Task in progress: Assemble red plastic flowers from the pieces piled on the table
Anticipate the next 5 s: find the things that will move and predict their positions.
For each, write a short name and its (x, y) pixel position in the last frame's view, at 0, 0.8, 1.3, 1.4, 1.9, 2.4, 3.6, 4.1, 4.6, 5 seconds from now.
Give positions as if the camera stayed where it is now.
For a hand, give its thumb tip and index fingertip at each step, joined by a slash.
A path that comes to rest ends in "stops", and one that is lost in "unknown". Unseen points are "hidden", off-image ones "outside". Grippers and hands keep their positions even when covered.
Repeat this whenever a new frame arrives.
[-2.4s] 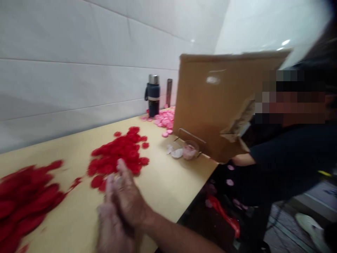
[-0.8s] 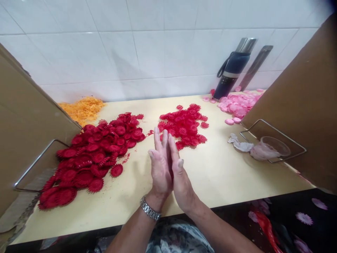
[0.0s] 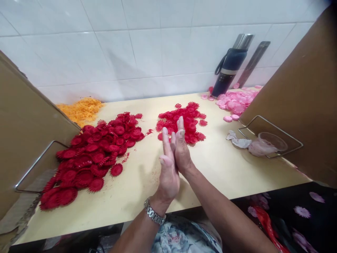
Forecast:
stack of red flower pieces: hidden hidden hidden hidden hidden (170, 163) (171, 172) (166, 171) stops
left hand: (155, 151)/(165, 129) (145, 145)/(155, 124) (150, 142)/(161, 126) (154, 144)/(168, 128) (150, 142)/(167, 128) (165, 150)/(170, 147) (168, 165)/(173, 157) (166, 166)/(171, 159) (167, 165)/(171, 162) (163, 163)/(167, 161)
right hand: (180, 134)/(180, 119) (176, 153)/(173, 132) (175, 151)/(171, 130) (175, 140)/(176, 122) (177, 146)/(175, 127) (177, 137)/(171, 133) (168, 167)/(168, 170) (178, 141)/(173, 132) (175, 144)/(172, 149) (165, 171)/(166, 163)

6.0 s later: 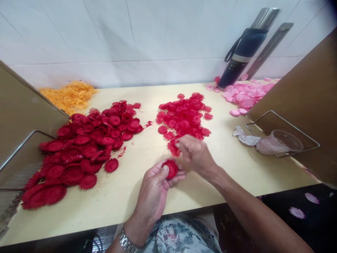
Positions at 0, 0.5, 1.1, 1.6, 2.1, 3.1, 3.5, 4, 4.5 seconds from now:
red flower piece: hidden hidden hidden hidden hidden (186, 140) (192, 145) (191, 154) (187, 164)
left hand: (173, 165)/(178, 161) (174, 163)/(179, 162) (171, 164)/(174, 162) (176, 165)/(178, 163) (172, 164)/(177, 162) (179, 165)/(177, 164) (177, 162)/(178, 162) (181, 162)/(181, 161) (183, 166)/(182, 168)
right hand: (179, 141)/(179, 149) (171, 167)/(171, 169) (200, 119)/(198, 115) (205, 119)/(202, 123) (201, 122)/(205, 122) (189, 141)/(192, 150) (193, 144)/(188, 148) (192, 152)/(191, 155) (185, 164)/(183, 158)

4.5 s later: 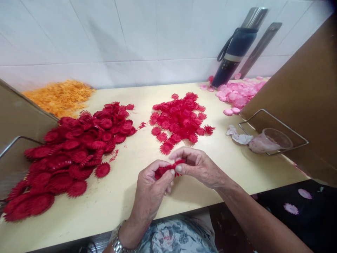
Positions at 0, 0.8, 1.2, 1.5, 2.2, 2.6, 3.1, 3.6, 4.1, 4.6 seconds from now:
stack of red flower pieces: (162, 173) (166, 173) (163, 172) (163, 152) (181, 110) (174, 144) (168, 170) (164, 175) (166, 183) (166, 178)
left hand: (174, 169)/(174, 170) (167, 162)/(171, 165) (167, 165)/(171, 169) (175, 145)/(175, 147) (191, 107)/(190, 111) (181, 139)/(178, 143) (170, 154)/(172, 168) (172, 171)/(170, 175) (168, 166)/(167, 183) (174, 172)/(170, 183)
right hand: (176, 167)/(175, 161) (180, 155)/(189, 168) (202, 100)/(214, 116) (195, 109)/(206, 124) (202, 107)/(203, 115) (192, 137)/(187, 143) (174, 159)/(174, 167) (188, 134)/(185, 124) (174, 164)/(177, 172) (185, 154)/(183, 151)

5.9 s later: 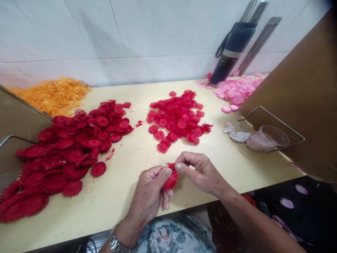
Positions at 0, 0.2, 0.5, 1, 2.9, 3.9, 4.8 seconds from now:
stack of red flower pieces: (170, 178) (166, 171) (165, 177) (166, 171) (179, 169) (172, 171) (169, 183)
red flower piece: hidden hidden hidden hidden outside (171, 165) hidden
left hand: (171, 167)/(171, 182) (172, 171)/(173, 176) (172, 168)/(169, 180) (172, 169)/(171, 175) (189, 162)/(183, 161) (173, 168)/(170, 160) (170, 165)/(167, 180)
right hand: (176, 163)/(179, 172) (199, 135)/(195, 136) (174, 168)/(175, 164) (194, 131)/(191, 128) (333, 125)/outside (172, 164)/(173, 167) (170, 174)/(175, 178)

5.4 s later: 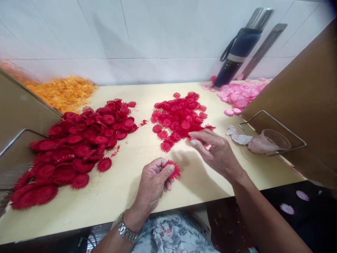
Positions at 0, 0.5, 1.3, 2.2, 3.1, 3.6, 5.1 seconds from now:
stack of red flower pieces: (104, 164) (104, 164) (104, 164) (101, 169) (149, 163) hidden (172, 162)
left hand: (176, 165)/(171, 173) (172, 164)/(170, 173) (159, 164)/(160, 166) (67, 188)/(79, 185) (149, 158)/(152, 150) unknown
right hand: (192, 142)/(188, 139) (191, 144)/(190, 150) (195, 125)/(195, 121) (106, 171)/(108, 173) (221, 157)/(218, 150) (261, 143)/(257, 138) (179, 192)/(168, 175)

